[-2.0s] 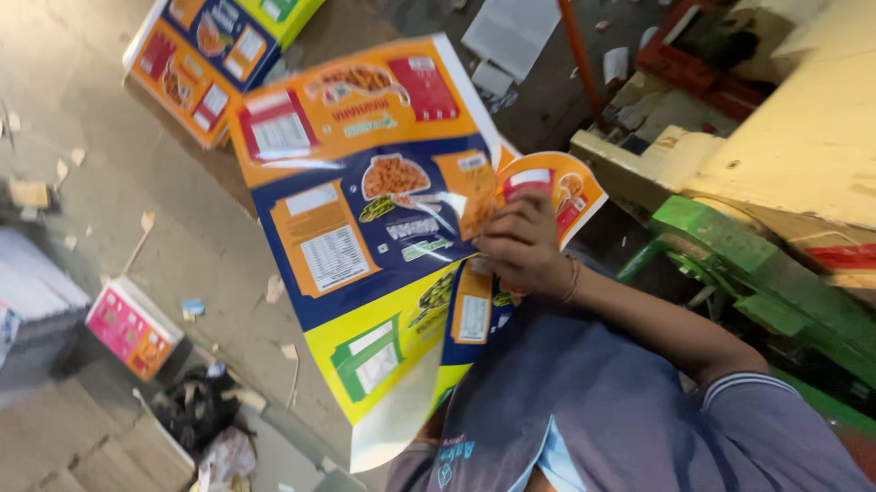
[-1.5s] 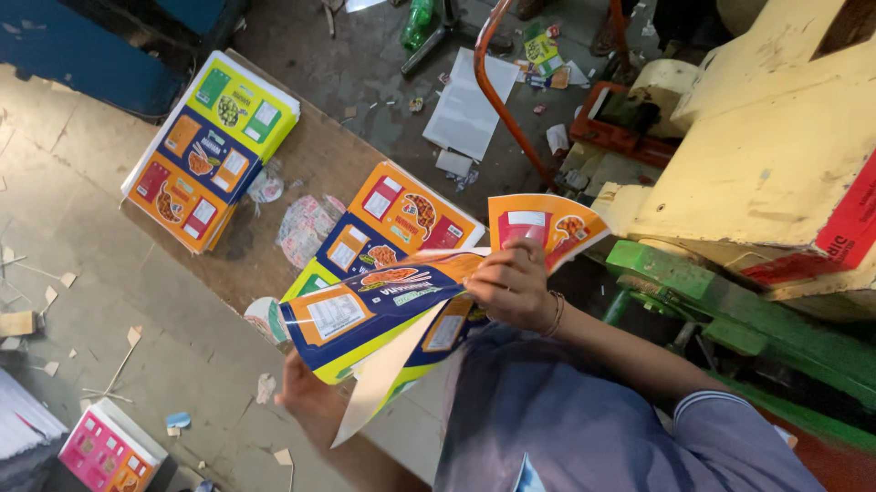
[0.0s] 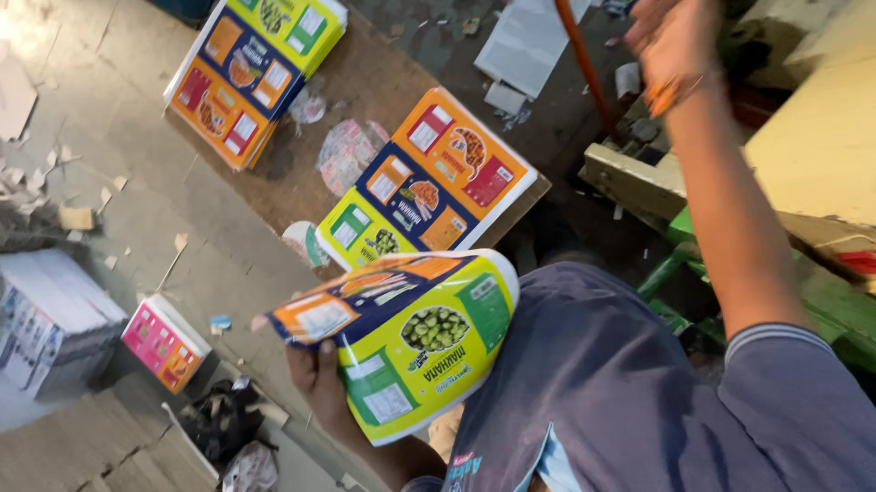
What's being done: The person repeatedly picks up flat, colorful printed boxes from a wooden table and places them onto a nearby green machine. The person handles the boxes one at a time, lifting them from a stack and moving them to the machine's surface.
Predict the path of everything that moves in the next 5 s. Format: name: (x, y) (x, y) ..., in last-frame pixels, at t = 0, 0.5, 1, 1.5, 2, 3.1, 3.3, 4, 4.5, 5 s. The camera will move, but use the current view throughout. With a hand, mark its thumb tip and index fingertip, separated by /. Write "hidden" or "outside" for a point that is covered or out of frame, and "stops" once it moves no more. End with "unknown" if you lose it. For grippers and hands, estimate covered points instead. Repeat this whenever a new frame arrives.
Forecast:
colorful printed packaging sheet: (390, 314) (407, 267) (445, 176) (432, 204) stops
left hand: (329, 341)/(303, 316) (348, 298)/(353, 267) (399, 295)/(406, 285) (422, 299)/(421, 300) (416, 308)/(418, 306) (408, 285)/(431, 273) (406, 284)/(431, 276) (436, 272)/(449, 265) (461, 265)/(468, 265) (419, 269)/(446, 266)
right hand: outside/(660, 2) (435, 206)/(416, 223) (526, 191)/(530, 179) (527, 174)/(541, 161) (527, 163)/(535, 148) (531, 202)/(541, 156) (530, 202)/(544, 153) (579, 243)/(586, 230) (545, 244)/(548, 219) (532, 238)/(536, 207)

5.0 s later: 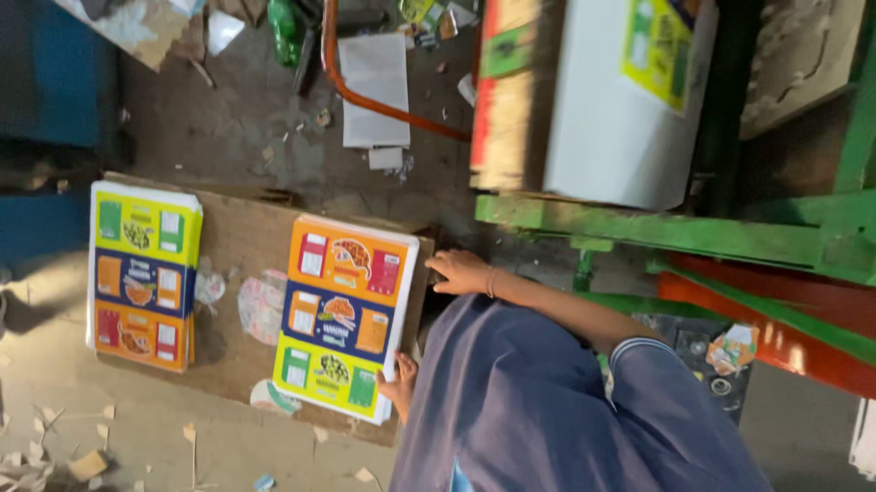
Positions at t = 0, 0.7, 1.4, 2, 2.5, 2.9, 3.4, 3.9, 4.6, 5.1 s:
colorful printed packaging sheet: (664, 27) (668, 14) (672, 0) (368, 276) (344, 305) (335, 317) (339, 320) (339, 320) hidden hidden
colorful printed packaging sheet: hidden hidden hidden (545, 45) hidden hidden hidden (610, 42) (352, 295) (339, 312)
left hand: (368, 362)/(390, 344) (368, 299)/(367, 290) (450, 239)/(445, 228) (319, 359)/(303, 348) (304, 379)/(285, 390) (298, 388)/(284, 401) (396, 330)/(366, 315) (401, 316)/(370, 299) (324, 383)/(309, 388) (405, 357)/(358, 353)
right hand: (434, 290)/(424, 263) (419, 296)/(413, 269) outside (440, 226)/(437, 227) (403, 242)/(409, 240) (394, 256)/(402, 251) (431, 303)/(440, 289) (632, 3)/outside (435, 224)/(437, 220) (384, 231)/(389, 225)

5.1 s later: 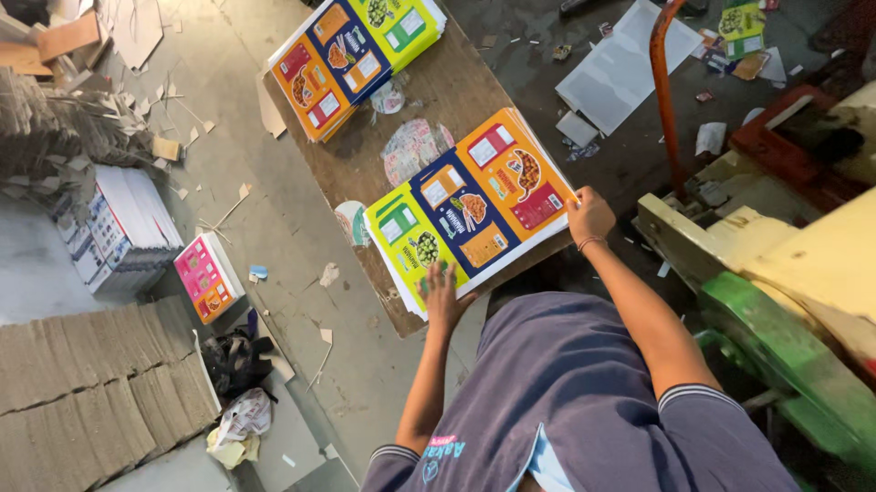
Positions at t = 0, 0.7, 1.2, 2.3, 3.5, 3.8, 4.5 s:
colorful printed packaging sheet: hidden hidden outside (456, 217) (451, 224) (451, 224) hidden
colorful printed packaging sheet: hidden hidden hidden hidden outside (848, 169) (452, 246)
left hand: (475, 296)/(448, 258) (456, 287)/(449, 251) (560, 231)/(549, 205) (431, 247)/(384, 241) (535, 259)/(522, 231) (634, 236)/(620, 208) (385, 288)/(362, 283)
right hand: (564, 190)/(573, 190) (582, 252)/(588, 234) outside (563, 196)/(572, 186) unknown

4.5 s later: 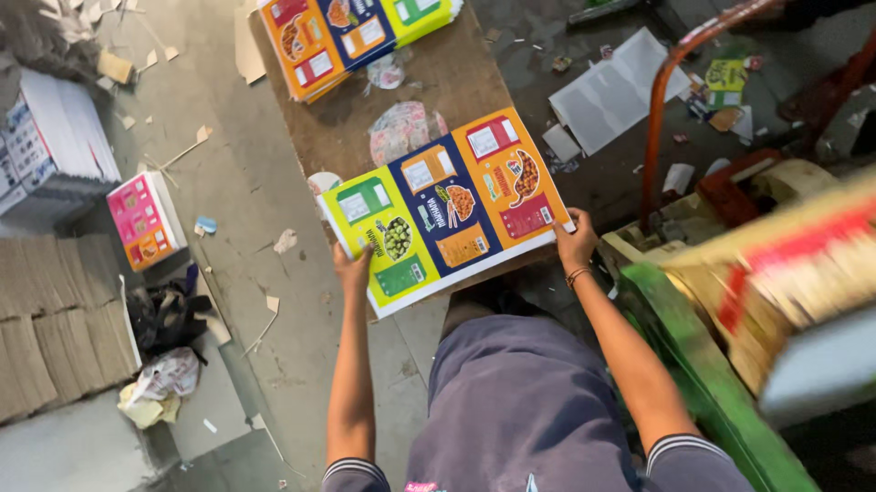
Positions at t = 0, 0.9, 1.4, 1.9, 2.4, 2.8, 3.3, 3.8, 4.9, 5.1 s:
colorful printed packaging sheet: outside outside outside (626, 189) (446, 202) (445, 202) (448, 200) (451, 199) hidden hidden
colorful printed packaging sheet: hidden hidden hidden outside outside outside outside outside (443, 204) (447, 207)
left hand: (372, 239)/(351, 231) (463, 268)/(462, 236) (510, 254)/(499, 220) (511, 206)/(500, 185) (377, 238)/(356, 224) (415, 284)/(368, 250) (405, 292)/(374, 245) (548, 245)/(543, 230) (373, 215)/(350, 214) (376, 218)/(350, 214)
right hand: (553, 214)/(568, 205) (561, 261)/(569, 249) outside (644, 272)/(630, 267) (548, 199)/(556, 193) (530, 246)/(557, 205) (540, 237)/(559, 203) outside (541, 207)/(552, 196) (550, 221)/(560, 210)

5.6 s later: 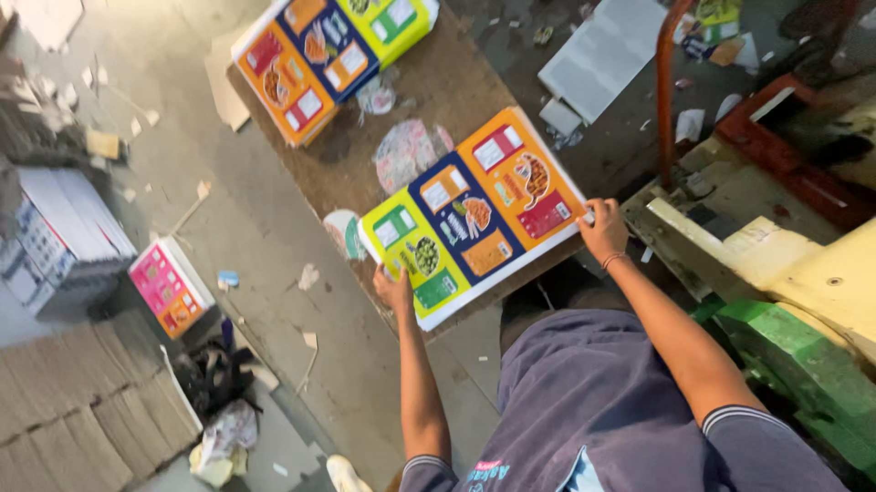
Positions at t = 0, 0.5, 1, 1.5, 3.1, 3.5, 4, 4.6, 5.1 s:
colorful printed packaging sheet: hidden hidden (762, 117) (484, 206) (464, 214) (464, 214) hidden hidden hidden
colorful printed packaging sheet: hidden hidden outside hidden outside (660, 176) (471, 222) (472, 225) (485, 222)
left hand: (403, 256)/(373, 251) (512, 239)/(498, 223) (640, 191)/(625, 170) (398, 261)/(372, 249) (612, 242)/(597, 210) (530, 220)/(522, 209) (391, 255)/(371, 254) (445, 316)/(398, 294) (435, 316)/(391, 285)
right hand: (573, 215)/(587, 199) (869, 287)/outside (776, 237)/(736, 208) (611, 196)/(614, 195) outside (705, 260)/(678, 260) (573, 192)/(593, 171) (575, 235)/(586, 207) (579, 240)/(595, 199)

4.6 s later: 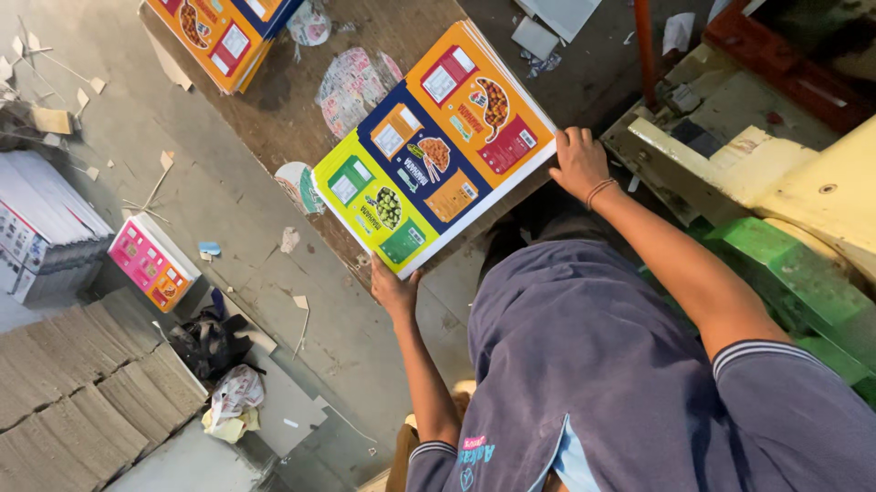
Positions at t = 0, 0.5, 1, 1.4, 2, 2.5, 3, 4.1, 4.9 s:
colorful printed packaging sheet: hidden hidden outside (598, 97) (426, 154) (424, 156) (424, 156) (424, 156) hidden
colorful printed packaging sheet: hidden hidden hidden outside hidden hidden hidden (467, 154) (424, 161)
left hand: (418, 266)/(365, 248) (409, 268)/(357, 239) (426, 240)/(364, 222) (464, 169)/(449, 158) (355, 204)/(314, 210) (457, 233)/(449, 202) (448, 233)/(439, 198) (387, 226)/(362, 216) (375, 213)/(332, 223)
right hand: (547, 169)/(558, 135) (546, 171)/(560, 123) (875, 48)/outside (644, 181)/(629, 178) (543, 131)/(555, 136) (553, 155)/(569, 159) (591, 200)/(604, 193) (623, 123)/(601, 116) (531, 148)/(547, 117)

